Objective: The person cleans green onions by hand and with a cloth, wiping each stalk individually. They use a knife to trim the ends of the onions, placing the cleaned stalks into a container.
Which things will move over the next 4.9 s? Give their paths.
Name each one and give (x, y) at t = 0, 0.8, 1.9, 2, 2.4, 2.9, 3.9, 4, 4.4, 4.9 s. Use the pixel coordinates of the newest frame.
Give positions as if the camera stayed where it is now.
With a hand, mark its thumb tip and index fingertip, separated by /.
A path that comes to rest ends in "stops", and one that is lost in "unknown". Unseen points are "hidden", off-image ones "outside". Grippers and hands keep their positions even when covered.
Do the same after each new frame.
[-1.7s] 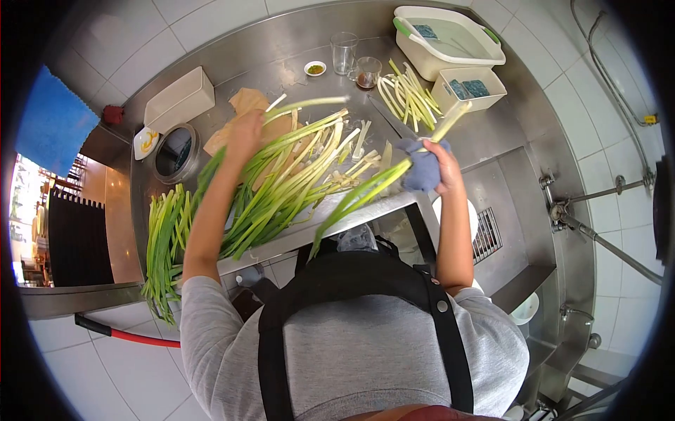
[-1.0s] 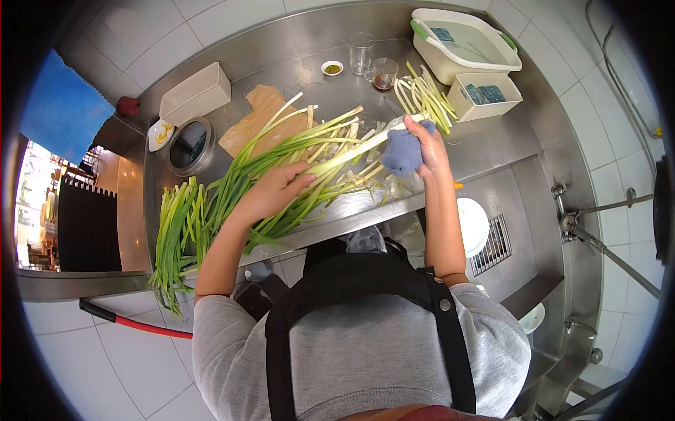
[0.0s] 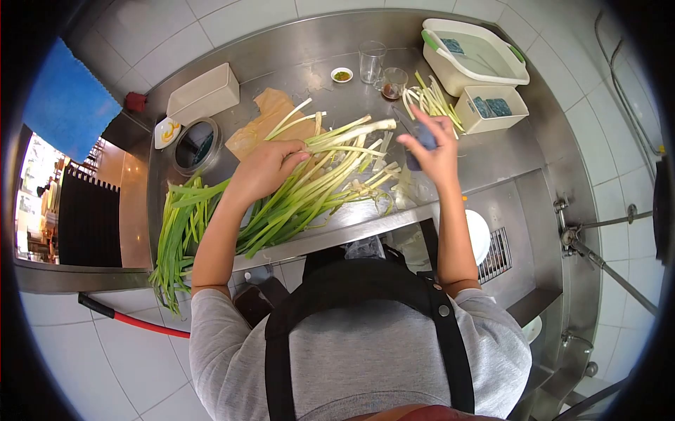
blue-grey cloth: (421, 145) (422, 180) (367, 168) (367, 167) (435, 141) (334, 180) (398, 206) (403, 206) (380, 182) (409, 138)
green onion: (306, 148) (257, 150) (339, 173) (343, 179) (319, 181) (327, 194) (272, 138) (260, 140) stops
green onion: hidden hidden hidden hidden hidden hidden (314, 146) (314, 146) (329, 131) (320, 167)
left hand: (306, 155)/(302, 157) (272, 151)/(274, 137) (345, 159)/(343, 165) (351, 166)/(348, 171) (330, 153)/(331, 158) (347, 119)/(353, 128) (305, 118)/(303, 112) (320, 139)/(318, 129) (335, 140)/(328, 132) (316, 176)/(314, 166)
right hand: (401, 139)/(414, 112) (411, 162)/(430, 147) (392, 143)/(380, 139) (387, 140)/(377, 138) (457, 128)/(444, 119) (324, 164)/(326, 149) (395, 195)/(396, 190) (405, 192)/(404, 186) (394, 165)/(381, 160) (428, 117)/(419, 115)

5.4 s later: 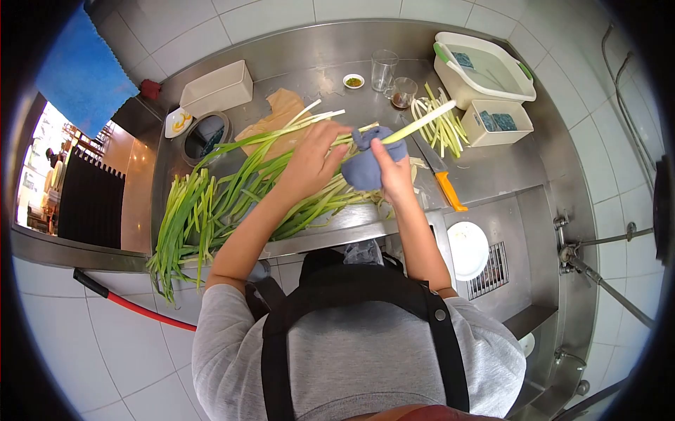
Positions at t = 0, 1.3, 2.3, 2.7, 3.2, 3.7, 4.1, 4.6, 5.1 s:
blue-grey cloth: (369, 162) (406, 212) (411, 146) (386, 164) (356, 187) (353, 187) (449, 152) (446, 179) (342, 189)
green onion: (348, 156) (269, 142) (269, 142) (269, 142) (269, 142) (269, 142) (269, 142) (269, 142) hidden
green onion: hidden hidden (314, 177) (306, 170) (336, 170) (334, 170) (290, 151) (267, 146) (319, 164)
left hand: (350, 150)/(352, 133) (303, 155)/(299, 146) (309, 178)/(310, 184) (302, 165)/(321, 156) (333, 177)/(336, 169) (332, 177)/(331, 168) (279, 162)/(280, 158) (256, 152)/(256, 152) (316, 167)/(317, 160)
right hand: (374, 141)/(370, 135) (429, 193)/(410, 189) (427, 126)/(420, 124) (394, 151)/(389, 140) (348, 162)/(345, 160) (341, 171)/(340, 173) (457, 134)/(456, 133) (442, 167)/(448, 162) (326, 173)/(329, 161)

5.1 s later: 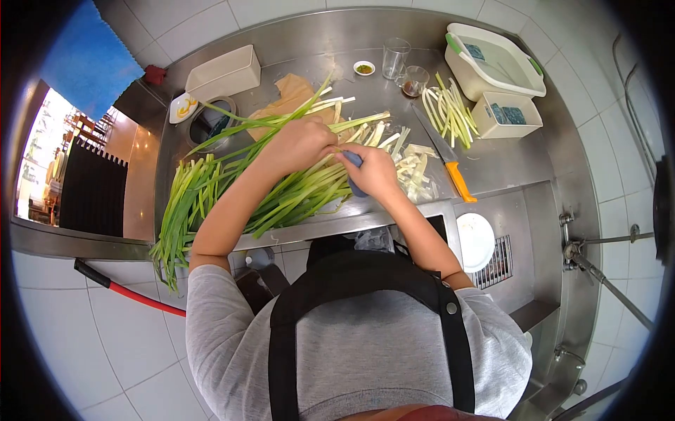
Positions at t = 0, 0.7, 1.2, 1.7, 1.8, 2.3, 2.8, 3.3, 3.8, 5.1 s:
blue-grey cloth: (355, 175) (466, 158) (439, 166) (464, 154) (494, 163) (465, 187) (414, 186) (394, 141) (380, 148) (377, 150)
green onion: (333, 148) (293, 130) (294, 102) (330, 144) (296, 123) (287, 114) (287, 114) hidden hidden hidden
green onion: hidden (321, 132) (321, 132) (321, 132) (321, 132) (321, 132) (321, 132) (324, 140) (349, 152) (351, 150)
left hand: (331, 152)/(331, 144) (281, 136)/(282, 129) (293, 113)/(292, 106) (320, 147)/(322, 145) (296, 126)/(296, 125) (314, 127)/(311, 117) (325, 137)/(319, 130) (323, 147)/(318, 141) (351, 156)/(348, 153) (347, 158)/(341, 156)
right hand: (340, 158)/(343, 146) (487, 137)/(482, 134) (442, 144)/(447, 138) (499, 143)/(479, 132) (522, 158)/(506, 143) (495, 174)/(477, 164) (440, 159)/(419, 156) (410, 124)/(394, 123) (402, 123)/(393, 125) (388, 132)/(380, 129)

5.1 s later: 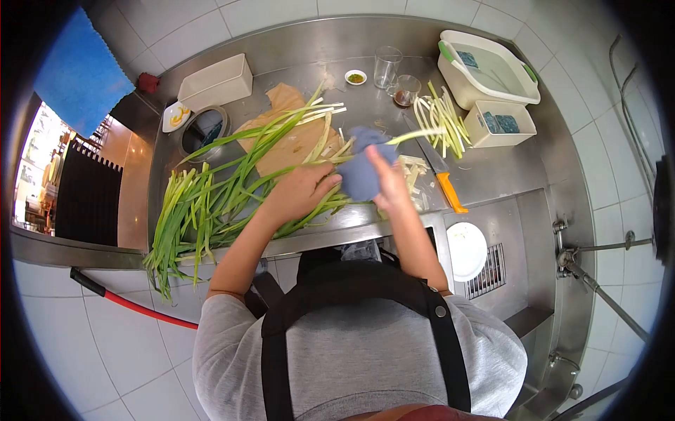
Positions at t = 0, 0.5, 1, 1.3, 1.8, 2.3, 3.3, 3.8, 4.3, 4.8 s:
blue-grey cloth: (364, 165) (297, 201) (356, 202) (393, 210) (364, 201) (344, 190) (429, 207) (386, 200) (372, 183) (454, 170)
green onion: (335, 168) (202, 134) (233, 69) (283, 128) (283, 128) hidden hidden hidden hidden hidden
green onion: hidden hidden hidden hidden (332, 163) (321, 167) (301, 154) (317, 155) (329, 163) (264, 139)
left hand: (333, 175)/(327, 172) (128, 71)/(139, 78) (279, 45)/(271, 48) (328, 144)/(323, 136) (339, 170)/(332, 161) (328, 170)/(319, 156) (308, 154)/(306, 148) (331, 161)/(328, 153) (343, 172)/(340, 163) (267, 144)/(263, 138)
right hand: (375, 147)/(367, 143) (288, 205)/(297, 193) (348, 193)/(350, 186) (394, 197)/(392, 192) (367, 174)/(363, 175) (345, 164)/(341, 167) (409, 196)/(421, 186) (378, 188)/(379, 179) (365, 168)/(365, 161) (454, 150)/(461, 147)

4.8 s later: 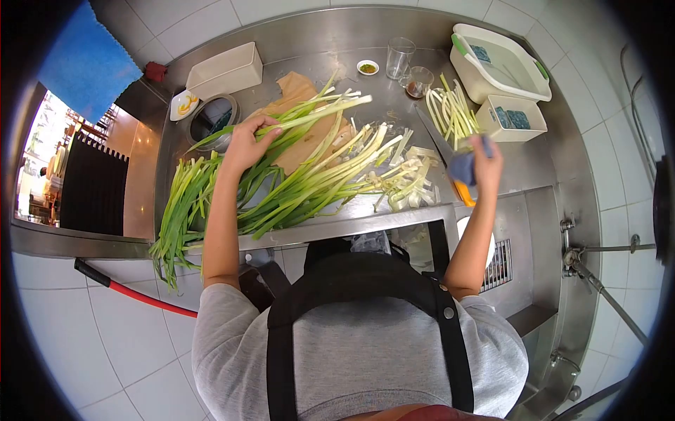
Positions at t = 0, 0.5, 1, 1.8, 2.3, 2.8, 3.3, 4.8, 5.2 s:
blue-grey cloth: (467, 163) (401, 170) (433, 149) (384, 176) (466, 169) (478, 202) (448, 191) (460, 165) (450, 191)
green onion: (276, 126) (321, 131) (316, 138) (350, 171) (346, 150) (287, 116) (287, 121) hidden hidden
green onion: hidden hidden hidden hidden hidden hidden (312, 167) (309, 155) (305, 146)
left hand: (279, 132)/(276, 126) (323, 139)/(326, 134) (321, 148)/(325, 144) (382, 172)/(384, 162) (358, 149)/(364, 145) (307, 125)/(307, 117) (326, 166)/(320, 161) (319, 158)/(319, 153) (314, 146)/(313, 138)
right hand: (468, 143)/(475, 140) (393, 152)/(408, 127) (452, 128)/(452, 130) (396, 154)/(393, 149) (499, 161)/(484, 151) (504, 195)/(491, 185) (475, 177)/(456, 170) (477, 142)/(472, 142) (439, 168)/(449, 168)

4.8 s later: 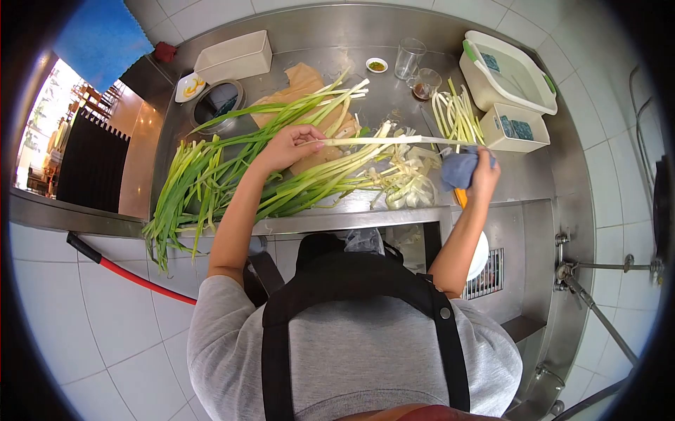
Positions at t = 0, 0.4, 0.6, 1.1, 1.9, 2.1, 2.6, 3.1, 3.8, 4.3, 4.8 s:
blue-grey cloth: (461, 168) (448, 193) (433, 190) (382, 176) (432, 169) (479, 171) (405, 173) (388, 165) (399, 159) (415, 171) (494, 157)
green onion: (311, 144) (308, 136) (328, 126) (358, 144) (332, 140) (286, 125) (342, 131) (357, 138) (361, 146) (359, 151) (311, 129)
left hand: (321, 148)/(321, 143) (317, 136)/(317, 128) (329, 128)/(333, 125) (360, 147)/(366, 139) (330, 143)/(334, 137) (290, 125)/(296, 121) (341, 130)/(349, 129) (357, 144)/(359, 149) (363, 153)/(361, 152) (358, 157)/(358, 160) (310, 134)/(313, 136)
right hand: (480, 147)/(475, 146) (440, 169)/(450, 171) (419, 169)/(430, 164) (376, 149)/(374, 147) (442, 142)/(438, 145) (494, 147)/(489, 149) (395, 144)/(397, 143) (386, 133)/(381, 138) (417, 126)/(408, 129) (419, 144)/(413, 142) (514, 138)/(505, 139)

